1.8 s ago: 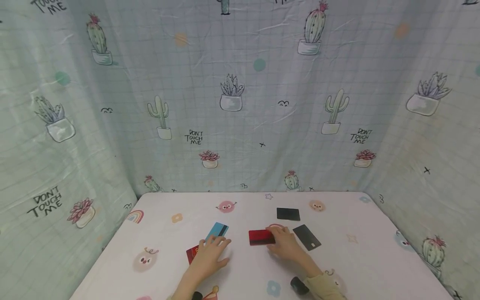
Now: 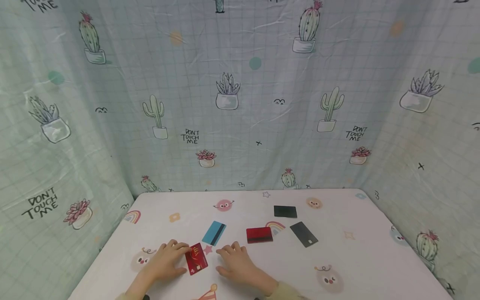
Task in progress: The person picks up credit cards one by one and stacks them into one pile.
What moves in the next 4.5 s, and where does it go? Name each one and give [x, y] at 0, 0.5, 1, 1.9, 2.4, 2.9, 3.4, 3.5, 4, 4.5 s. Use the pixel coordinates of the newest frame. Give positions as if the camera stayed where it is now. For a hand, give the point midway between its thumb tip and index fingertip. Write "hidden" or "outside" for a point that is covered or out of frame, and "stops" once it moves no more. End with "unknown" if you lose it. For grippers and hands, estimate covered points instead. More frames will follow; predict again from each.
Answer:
left hand: [188, 261] [190, 260] [192, 262] [194, 268] stops
right hand: [214, 262] [204, 267] [197, 277] [209, 273] [209, 269] stops

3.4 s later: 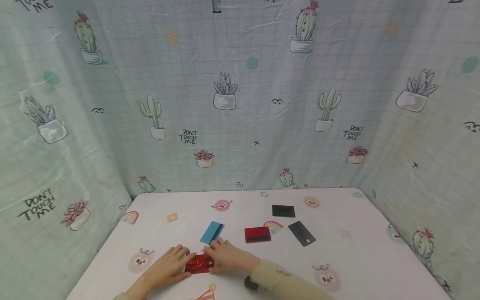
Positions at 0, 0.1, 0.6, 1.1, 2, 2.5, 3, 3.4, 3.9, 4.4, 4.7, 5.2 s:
red VIP card with gold lettering: [199, 263] [200, 264] [200, 264] [200, 264] [200, 264] [201, 264] [203, 265] [209, 264] [214, 261] [223, 258] [228, 255] [238, 247]
left hand: [193, 267] [193, 267] [194, 266] [195, 266] [195, 267] [196, 267] [198, 268] [202, 267] [206, 264] [213, 261] [219, 257] [229, 251]
right hand: [205, 268] [205, 267] [206, 267] [205, 266] [206, 267] [204, 265] [207, 265] [213, 265] [219, 263] [227, 259] [233, 257] [244, 249]

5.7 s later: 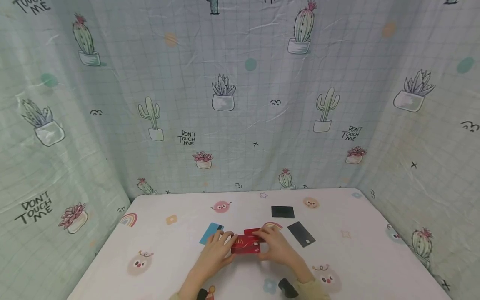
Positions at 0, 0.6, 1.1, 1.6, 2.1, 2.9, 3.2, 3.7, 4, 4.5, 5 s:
red VIP card with gold lettering: [245, 244] [254, 238] [256, 235] stops
left hand: [236, 247] [244, 241] [247, 238] stops
right hand: [253, 246] [261, 240] [263, 236] stops

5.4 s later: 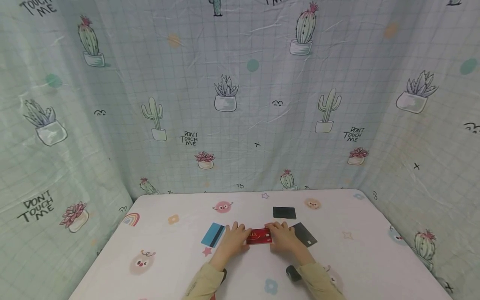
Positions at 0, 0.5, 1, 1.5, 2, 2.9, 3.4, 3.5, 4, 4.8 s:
left hand: [249, 240] [245, 241] [240, 245] [233, 250] [221, 253] [205, 244] stops
right hand: [267, 237] [266, 238] [263, 239] [258, 240] [250, 241] [231, 242] [225, 237] [224, 236] [218, 233] [217, 239]

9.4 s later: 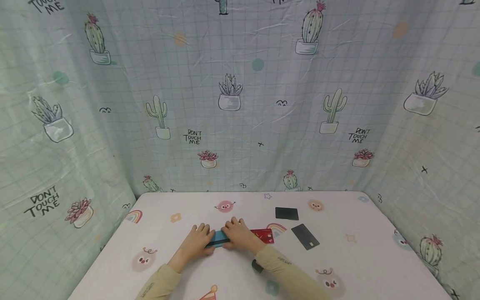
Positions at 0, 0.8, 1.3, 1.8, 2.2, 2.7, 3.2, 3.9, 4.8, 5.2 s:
blue card with black stripe: [217, 238] [221, 240] [226, 240] [232, 241] [235, 244] [241, 247] [246, 248] [252, 242] [259, 240] [260, 238]
left hand: [213, 241] [217, 242] [221, 243] [227, 244] [229, 247] [233, 251] [237, 250] [242, 244] [247, 242] [248, 240]
right hand: [221, 239] [223, 240] [228, 241] [234, 242] [238, 244] [244, 248] [250, 247] [259, 242] [266, 241] [267, 239]

